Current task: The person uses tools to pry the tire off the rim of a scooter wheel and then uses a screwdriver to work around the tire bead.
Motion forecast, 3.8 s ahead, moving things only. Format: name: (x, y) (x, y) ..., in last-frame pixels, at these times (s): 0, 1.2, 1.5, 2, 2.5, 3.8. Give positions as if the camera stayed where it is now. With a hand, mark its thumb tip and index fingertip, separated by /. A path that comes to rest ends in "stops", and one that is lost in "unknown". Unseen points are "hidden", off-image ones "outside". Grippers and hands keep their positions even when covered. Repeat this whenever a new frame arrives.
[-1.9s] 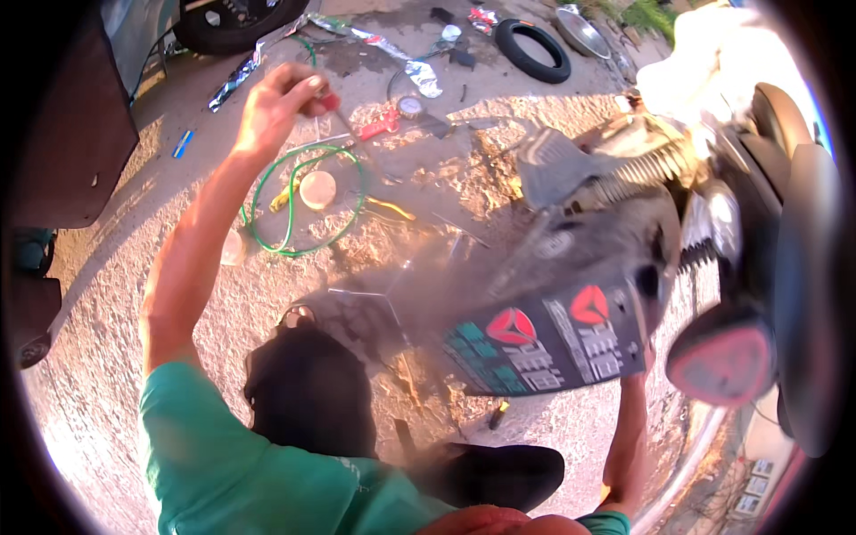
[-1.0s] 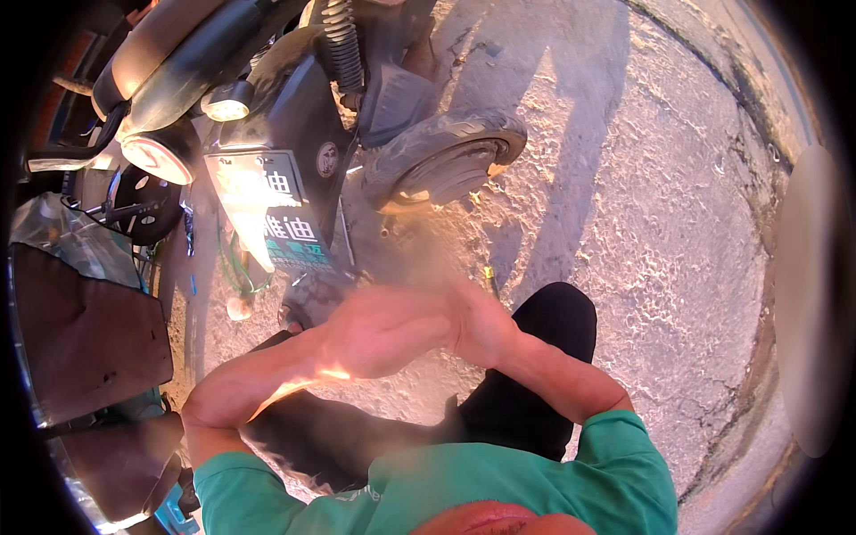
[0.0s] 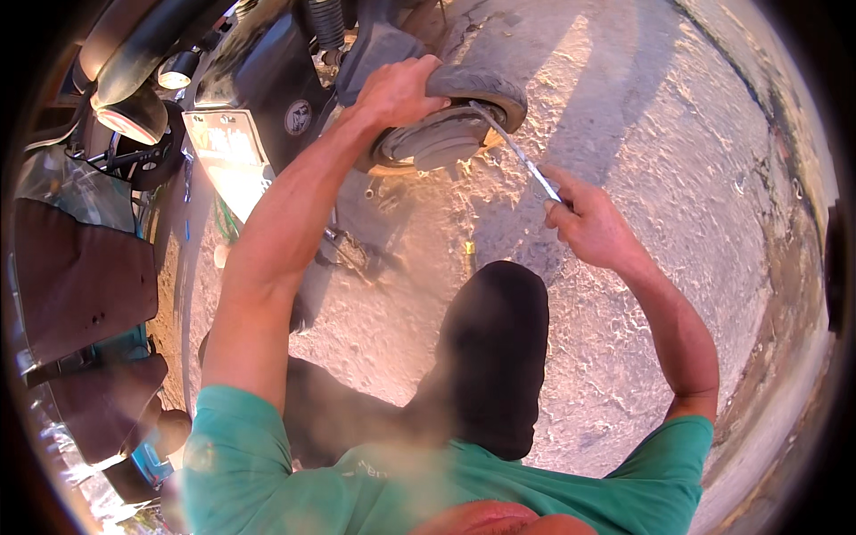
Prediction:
metal tire lever with red handle: (526, 160) (498, 166) (491, 167) (488, 167) (487, 166) (479, 168)
left hand: (444, 101)/(435, 67) (458, 105)/(438, 75) (456, 106)/(439, 71) (461, 108)/(441, 71) stops
right hand: (553, 206)/(544, 174) (507, 203)/(509, 174) (497, 204)/(502, 174) (491, 206)/(498, 182) (482, 208)/(491, 192) (473, 210)/(484, 187)

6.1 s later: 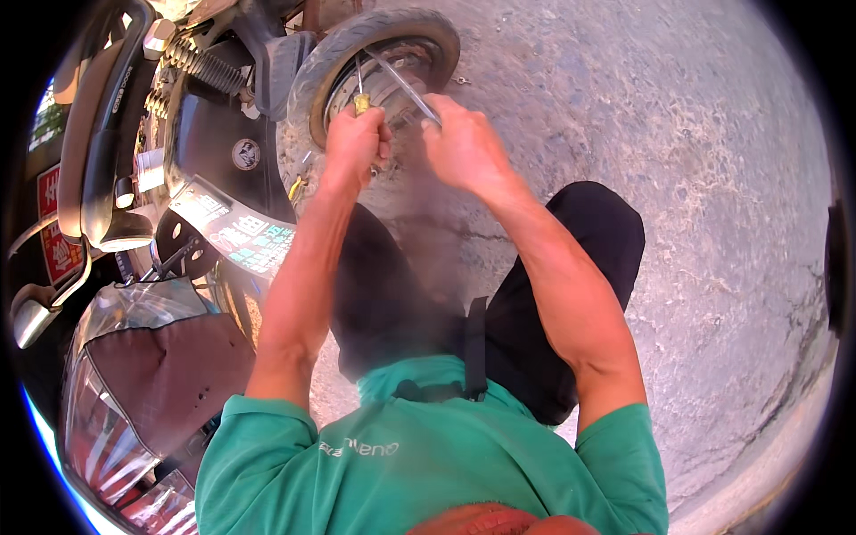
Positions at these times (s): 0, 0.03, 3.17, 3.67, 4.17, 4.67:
metal tire lever with red handle: (411, 92) (410, 92) (436, 93) (426, 54) (433, 58) (441, 59)
left hand: (379, 108)/(378, 115) (381, 109)/(379, 115) (369, 47)/(332, 46) (364, 8)/(326, 21) (365, 6)/(327, 17) (368, 12)/(332, 23)
right hand: (429, 123)/(427, 100) (429, 121)/(426, 98) (432, 122)/(442, 120) (436, 82)/(446, 78) (458, 76)/(455, 75) (457, 80)/(455, 82)

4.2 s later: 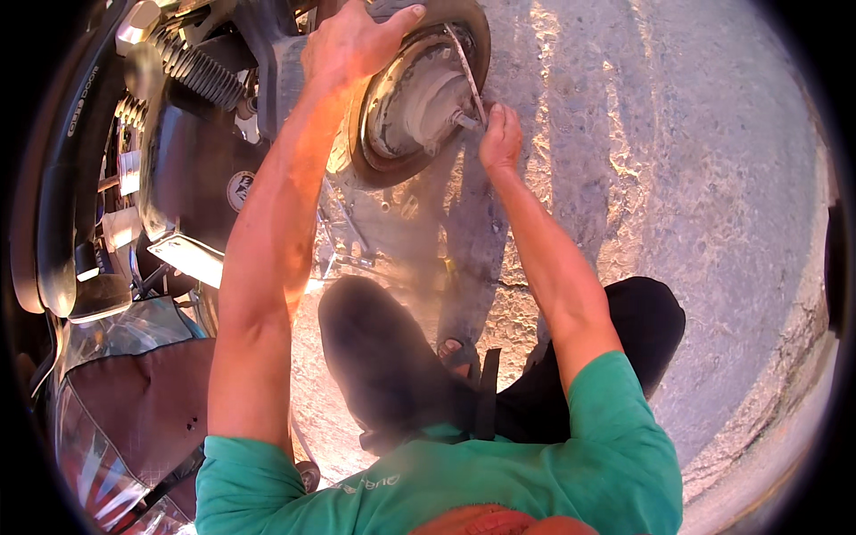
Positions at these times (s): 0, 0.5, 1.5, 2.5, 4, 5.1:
scooter wheel with worn tire: (417, 94) (421, 92) (420, 92) (421, 88) (404, 104) (402, 111)
left hand: (419, 10)/(361, 16) (421, 18)/(366, 24) (416, 17)/(361, 16) (420, 22)/(366, 22) (427, 4)/(398, 9) (423, 9)/(390, 15)
right hand: (499, 107)/(493, 103) (494, 109)/(488, 109) (490, 93)/(481, 101) (493, 92)/(483, 97) (524, 101)/(530, 116) (552, 206)/(561, 205)

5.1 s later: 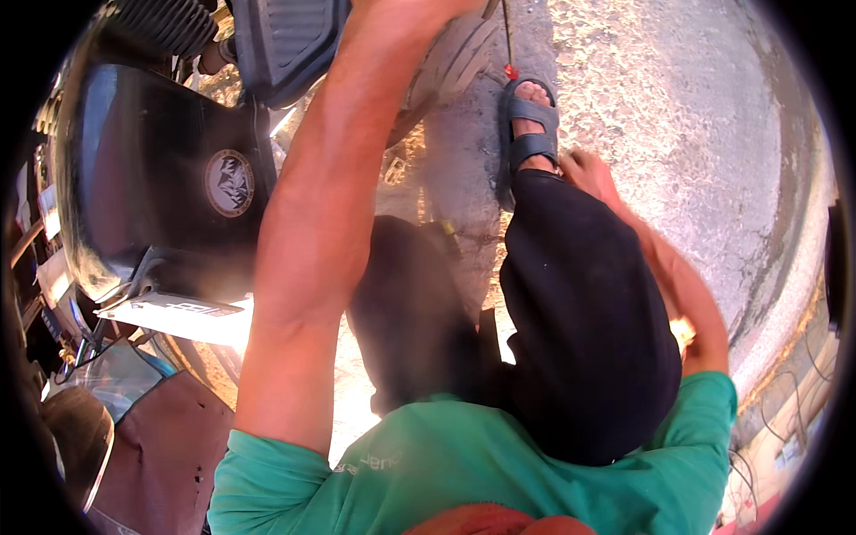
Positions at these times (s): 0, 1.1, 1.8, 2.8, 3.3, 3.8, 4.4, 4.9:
screwdriver with yellow and black handle: hidden hidden (654, 160) (523, 33) (528, 36) (514, 52) (555, 42) (599, 1)
scooter wheel with worn tire: (448, 60) (459, 38) (463, 18) (462, 13) (461, 0) outside (462, 2) (459, 4)
left hand: outside outside (452, 4)/outside outside outside (465, 1)/outside (449, 0)/outside outside
right hand: (554, 160)/(557, 157) (577, 232)/(599, 232) (655, 164)/(659, 162) (513, 45)/(526, 51) (514, 49)/(523, 51) (506, 70)/(510, 70) (543, 56)/(555, 43) (620, 14)/(610, 3)

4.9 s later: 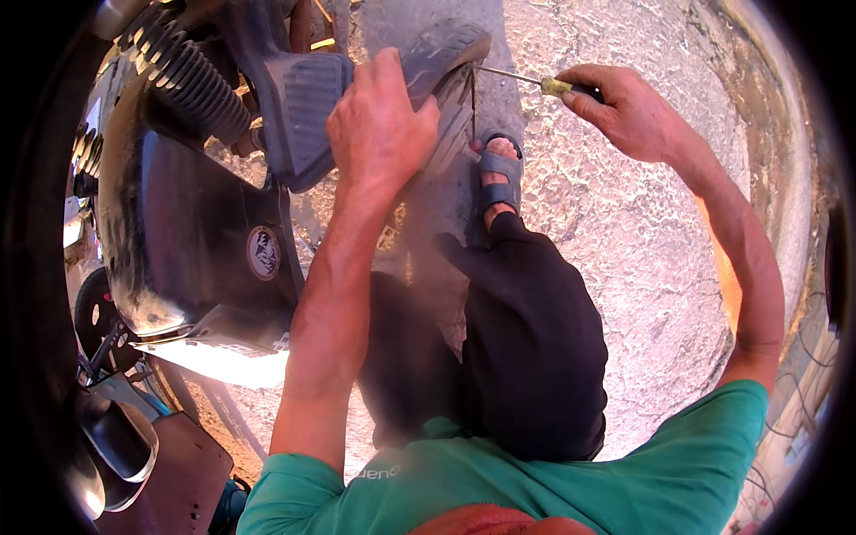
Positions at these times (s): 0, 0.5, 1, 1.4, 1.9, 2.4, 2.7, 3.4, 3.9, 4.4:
screwdriver with yellow and black handle: (551, 86) (492, 34) (516, 81) (507, 79) (518, 119) (525, 145) (586, 190) (418, 23) outside outside
scooter wheel with worn tire: (436, 102) (427, 99) (437, 99) (436, 101) (440, 102) (434, 97) (433, 118) (408, 145) (408, 118) (417, 116)
left hand: (429, 97)/(390, 54) (428, 100)/(395, 58) (425, 101)/(391, 57) (426, 101)/(389, 55) (427, 99)/(392, 55) (433, 102)/(392, 54) (438, 93)/(393, 49) (422, 115)/(362, 68) (386, 186)/(345, 173) (414, 148)/(341, 144)
right hand: (567, 97)/(562, 84) (528, 35)/(546, 32) (532, 89)/(536, 88) (513, 89)/(527, 86) (512, 134)/(516, 117) (521, 159)/(522, 150) (566, 204)/(564, 189) (411, 43)/(392, 33) (413, 27)/(390, 23) (457, 1)/(443, 6)

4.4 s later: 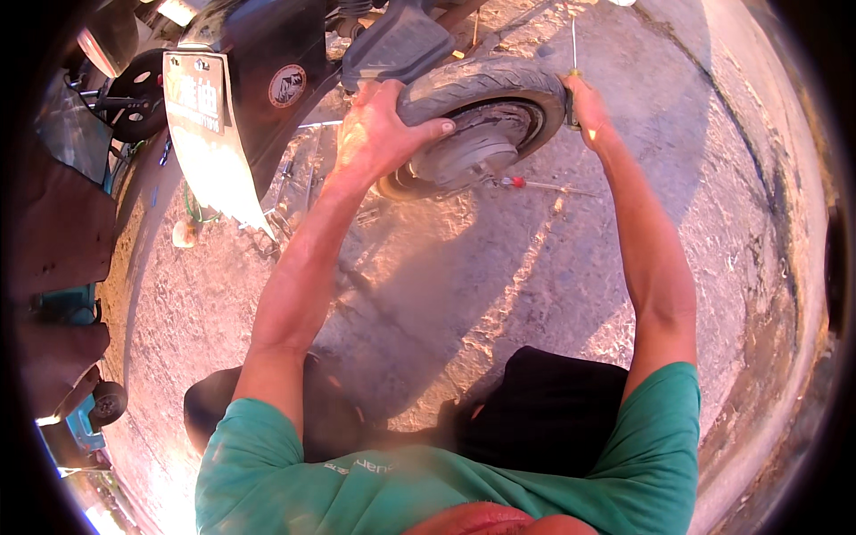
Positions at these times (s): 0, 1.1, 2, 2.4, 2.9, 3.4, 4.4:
screwdriver with yellow and black handle: (574, 76) (560, 81) (520, 53) (509, 52) (534, 142) (490, 103) (520, 86)
scooter wheel with worn tire: (468, 128) (456, 132) (456, 134) (456, 140) (445, 136) (438, 133) (446, 128)
left hand: (445, 130)/(400, 92) (426, 140)/(398, 95) (480, 127)/(436, 77) (446, 131)/(398, 105) (424, 121)/(375, 88) (425, 116)/(373, 82) (422, 131)/(376, 113)
right hand: (563, 78)/(552, 79) (537, 84)/(539, 62) (508, 63)/(508, 45) (491, 54)/(486, 44) (544, 155)/(548, 144) (528, 120)/(530, 114) (537, 90)/(542, 91)

